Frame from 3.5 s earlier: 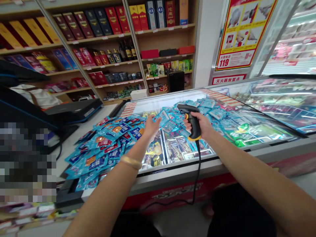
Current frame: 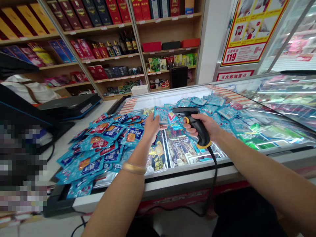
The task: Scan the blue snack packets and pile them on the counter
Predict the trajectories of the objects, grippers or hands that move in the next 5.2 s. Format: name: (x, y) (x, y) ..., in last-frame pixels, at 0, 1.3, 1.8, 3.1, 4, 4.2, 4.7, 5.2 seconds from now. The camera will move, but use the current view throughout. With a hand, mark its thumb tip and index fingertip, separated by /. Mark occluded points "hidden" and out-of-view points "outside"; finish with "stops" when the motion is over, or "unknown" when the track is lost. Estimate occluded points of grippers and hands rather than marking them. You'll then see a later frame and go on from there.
black and yellow barcode scanner: (196, 124) (166, 128) (167, 132) (215, 118) (215, 120) (214, 120) (214, 120) (173, 124)
blue snack packet: hidden hidden hidden (184, 118) (175, 118) (175, 117) (173, 117) hidden
left hand: (160, 115)/(161, 115) (116, 120)/(121, 115) (122, 118)/(126, 113) (189, 122)/(183, 114) (181, 114)/(173, 116) (181, 115)/(173, 116) (176, 115)/(170, 115) (107, 121)/(108, 119)
right hand: (190, 117)/(188, 119) (160, 121)/(157, 125) (160, 125)/(158, 129) (209, 110)/(206, 113) (210, 112)/(206, 115) (209, 113)/(206, 116) (208, 113)/(204, 116) (166, 116)/(163, 119)

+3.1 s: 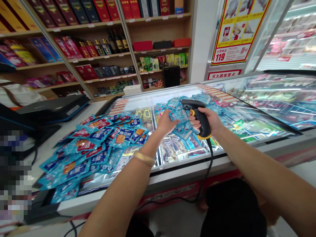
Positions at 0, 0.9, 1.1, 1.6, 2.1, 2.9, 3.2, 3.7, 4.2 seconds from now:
black and yellow barcode scanner: (200, 117) (200, 118) (200, 119) (199, 118) (160, 124) (194, 109) (201, 111) (198, 116) (193, 119)
blue snack packet: (174, 117) (164, 118) (164, 117) (162, 117) hidden hidden hidden hidden hidden
left hand: (178, 121)/(173, 113) (170, 114)/(162, 116) (170, 115)/(162, 115) (165, 115)/(159, 115) (95, 124)/(96, 121) (152, 119)/(154, 116) (173, 123)/(169, 127) (164, 117)/(159, 118) (162, 118)/(159, 117)
right hand: (195, 109)/(193, 112) (195, 111)/(192, 114) (195, 112)/(192, 115) (194, 112)/(191, 115) (154, 117)/(150, 120) (190, 103)/(187, 105) (198, 106)/(195, 108) (193, 110)/(190, 112) (188, 114)/(186, 117)

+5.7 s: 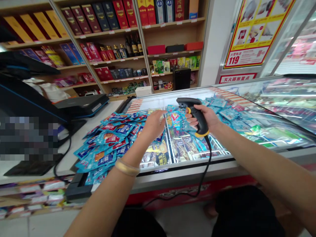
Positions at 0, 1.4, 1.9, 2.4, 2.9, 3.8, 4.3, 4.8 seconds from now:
black and yellow barcode scanner: (197, 114) (206, 124) (190, 118) (161, 124) (174, 120) (212, 117) stops
blue snack packet: hidden (177, 119) (139, 103) hidden hidden hidden hidden hidden
left hand: (163, 118)/(167, 113) (179, 122)/(176, 118) (139, 108)/(137, 99) (130, 126)/(127, 116) (138, 117)/(134, 106) (184, 122)/(178, 116) unknown
right hand: (192, 107)/(188, 110) (200, 118)/(197, 121) (184, 112)/(182, 115) (156, 117)/(154, 120) (168, 113)/(166, 116) (207, 111)/(204, 112) (204, 113)/(201, 116) (205, 113)/(202, 115)

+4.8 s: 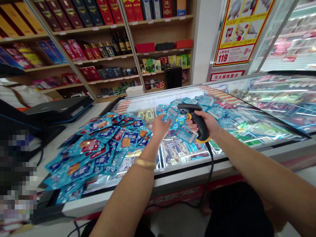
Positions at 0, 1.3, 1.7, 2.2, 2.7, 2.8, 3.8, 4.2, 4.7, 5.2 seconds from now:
black and yellow barcode scanner: (198, 119) (171, 123) (214, 121) (216, 123) (214, 127) (214, 127) (157, 131) (167, 127) (213, 129) (212, 131)
right hand: (192, 113)/(189, 116) (164, 116)/(161, 120) (208, 114)/(205, 116) (211, 116)/(207, 118) (208, 119)/(204, 122) (208, 119)/(204, 122) (151, 123)/(148, 128) (162, 120)/(159, 124) (207, 121)/(203, 123) (207, 123)/(203, 125)

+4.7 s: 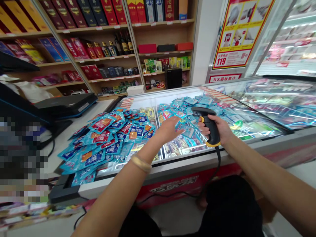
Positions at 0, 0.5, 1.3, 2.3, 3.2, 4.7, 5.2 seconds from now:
black and yellow barcode scanner: (210, 124) (210, 125) (207, 128) (168, 126) (218, 117) (204, 122) (174, 126)
left hand: (183, 130)/(181, 120) (178, 128)/(173, 121) (174, 123)/(175, 119) (134, 126)/(139, 120) (200, 127)/(187, 122) (167, 112)/(169, 107) (133, 127)/(139, 124)
right hand: (206, 116)/(202, 118) (206, 118)/(202, 120) (202, 121)/(199, 124) (164, 119)/(162, 122) (214, 111)/(211, 113) (199, 116)/(196, 118) (168, 120)/(168, 123)

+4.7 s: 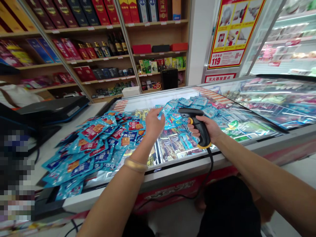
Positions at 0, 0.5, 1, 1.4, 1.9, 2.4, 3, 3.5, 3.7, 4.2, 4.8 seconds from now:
black and yellow barcode scanner: (199, 125) (169, 130) (198, 114) (222, 117) (220, 118) (177, 112) (173, 124) (174, 121) (166, 121) (144, 129) (200, 120)
blue snack packet: hidden hidden hidden hidden (185, 123) (148, 117) (150, 119) (149, 117) hidden hidden hidden
left hand: (161, 115)/(163, 109) (126, 132)/(133, 128) (161, 121)/(164, 117) (197, 120)/(188, 123) (191, 122)/(187, 124) (148, 117)/(144, 116) (149, 122)/(146, 119) (148, 120)/(148, 116) (124, 114)/(129, 108) (103, 127)/(107, 120) (172, 123)/(171, 117)
right hand: (194, 118)/(191, 121) (162, 123)/(162, 127) (193, 109)/(190, 111) (218, 112)/(216, 113) (216, 112)/(212, 114) (173, 106)/(171, 109) (167, 117)/(166, 121) (168, 115)/(166, 118) (159, 115)/(158, 118) (138, 121)/(137, 125) (194, 113)/(191, 115)

